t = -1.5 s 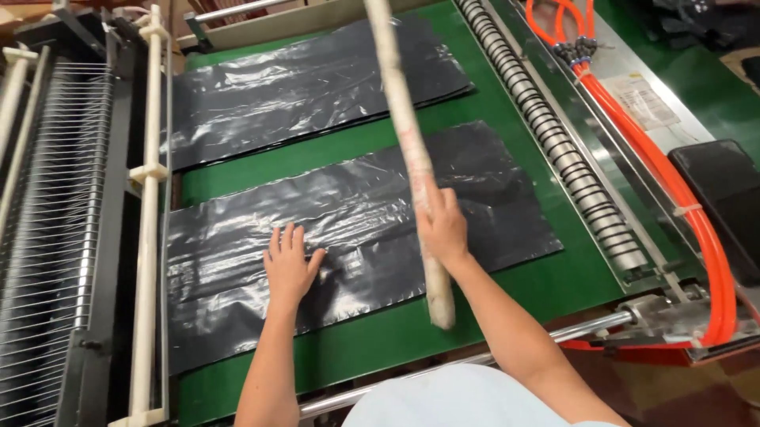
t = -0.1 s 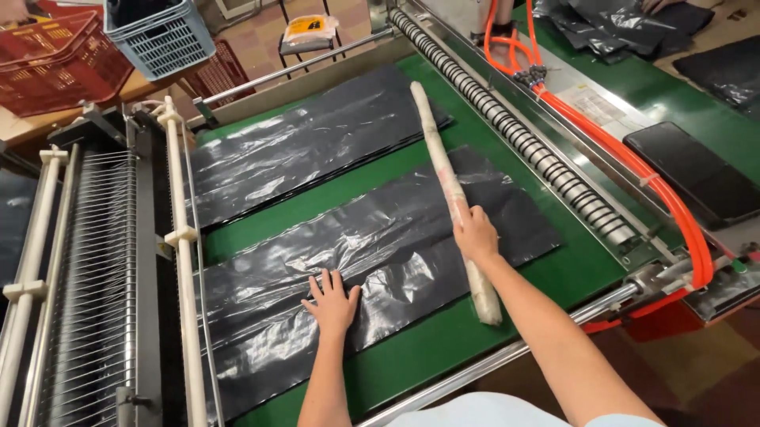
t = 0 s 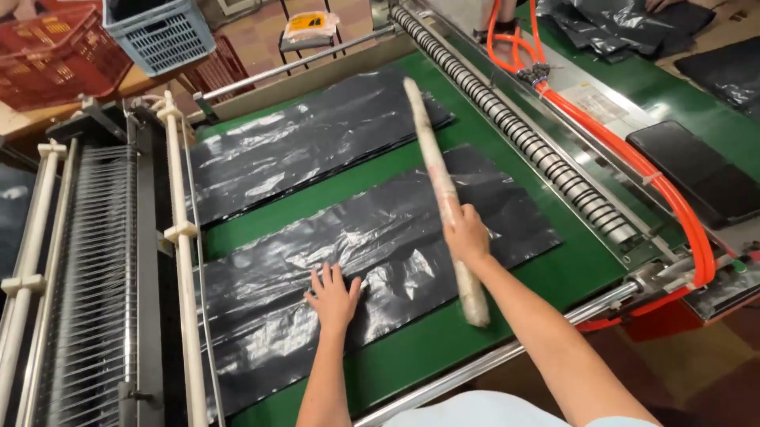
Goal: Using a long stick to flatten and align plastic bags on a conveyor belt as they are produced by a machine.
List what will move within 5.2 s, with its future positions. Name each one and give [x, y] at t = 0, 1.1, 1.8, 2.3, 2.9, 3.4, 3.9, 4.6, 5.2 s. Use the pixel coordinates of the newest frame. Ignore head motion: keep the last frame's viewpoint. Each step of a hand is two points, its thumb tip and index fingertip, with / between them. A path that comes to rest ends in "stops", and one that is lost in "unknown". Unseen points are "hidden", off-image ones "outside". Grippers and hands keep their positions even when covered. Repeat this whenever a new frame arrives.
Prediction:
long white wrapped stick: [442, 184] [270, 231] [421, 193] [256, 286] [313, 236] [402, 198] [339, 243] hidden hidden
left hand: [358, 278]/[337, 266] [301, 254]/[270, 252] [434, 209]/[411, 204] [262, 285]/[254, 284] [339, 253]/[323, 255] [429, 211]/[398, 206] [374, 260]/[341, 248] [545, 119]/[543, 100] [510, 107]/[505, 80]
right hand: [446, 224]/[448, 206] [372, 302]/[360, 273] [716, 340]/[700, 354] [759, 278]/[754, 271] outside/[751, 262] unknown

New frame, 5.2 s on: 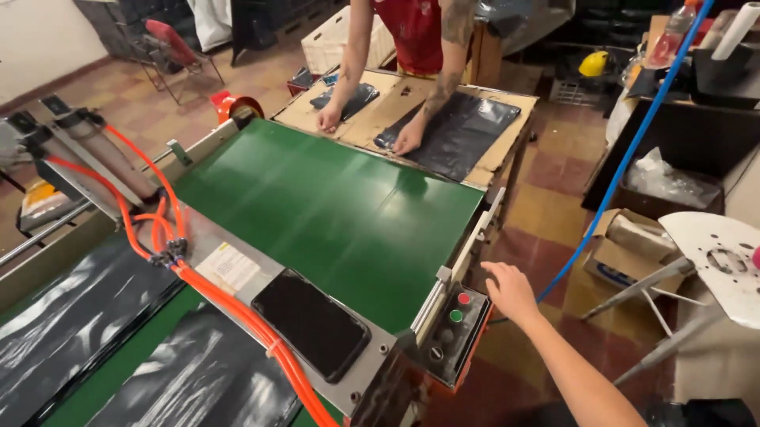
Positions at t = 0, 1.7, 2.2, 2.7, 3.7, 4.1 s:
left hand: [177, 300]/[156, 278] outside outside outside outside outside
right hand: [487, 280]/[478, 265] [501, 362]/[521, 328] unknown

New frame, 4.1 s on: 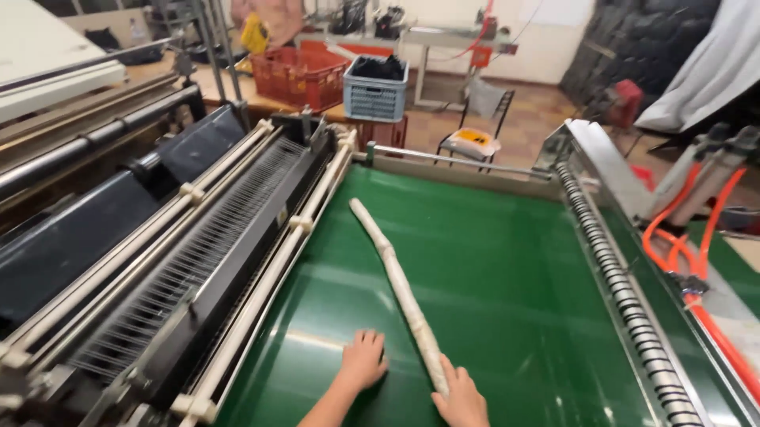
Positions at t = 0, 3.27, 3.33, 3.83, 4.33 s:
long white wrapped stick: [399, 282] hidden hidden hidden [384, 289]

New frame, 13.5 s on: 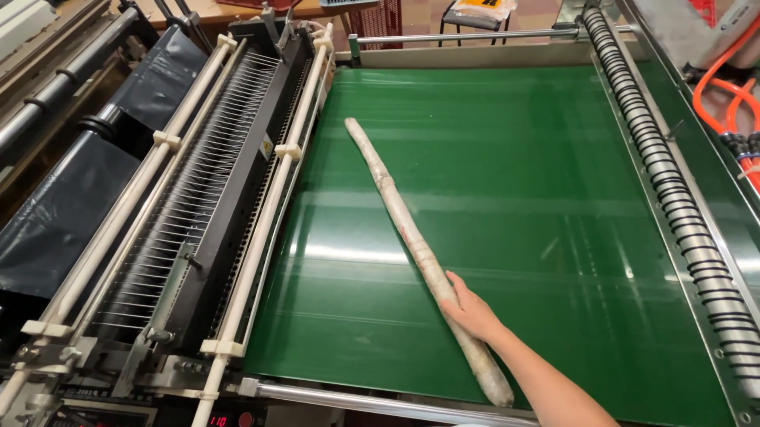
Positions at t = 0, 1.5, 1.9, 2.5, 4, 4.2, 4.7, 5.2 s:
long white wrapped stick: [416, 243] [477, 196] [389, 209] [520, 210] [349, 203] [359, 207] [521, 219] [510, 202]
right hand: [441, 302]/[448, 272] [476, 274]/[494, 245] [428, 308]/[435, 266] [516, 265]/[534, 243] [414, 328]/[410, 282] [420, 321]/[415, 276] [513, 271]/[531, 240] [499, 265]/[522, 231]

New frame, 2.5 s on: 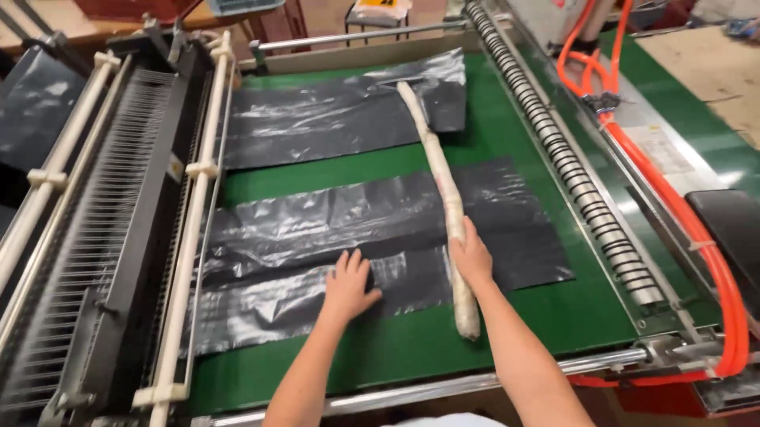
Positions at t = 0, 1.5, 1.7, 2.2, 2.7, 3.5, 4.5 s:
long white wrapped stick: [446, 190] [280, 211] [292, 212] [450, 198] [436, 183] [309, 213] [399, 178]
left hand: [378, 295]/[367, 264] [291, 246]/[274, 227] [301, 245]/[287, 225] [360, 275]/[344, 255] [351, 262]/[332, 238] [314, 246]/[296, 232] [336, 257]/[316, 236]
right hand: [452, 241]/[464, 217] [368, 319]/[356, 276] [373, 312]/[360, 269] [451, 247]/[461, 215] [437, 244]/[451, 208] [368, 299]/[362, 263] [417, 259]/[427, 222]

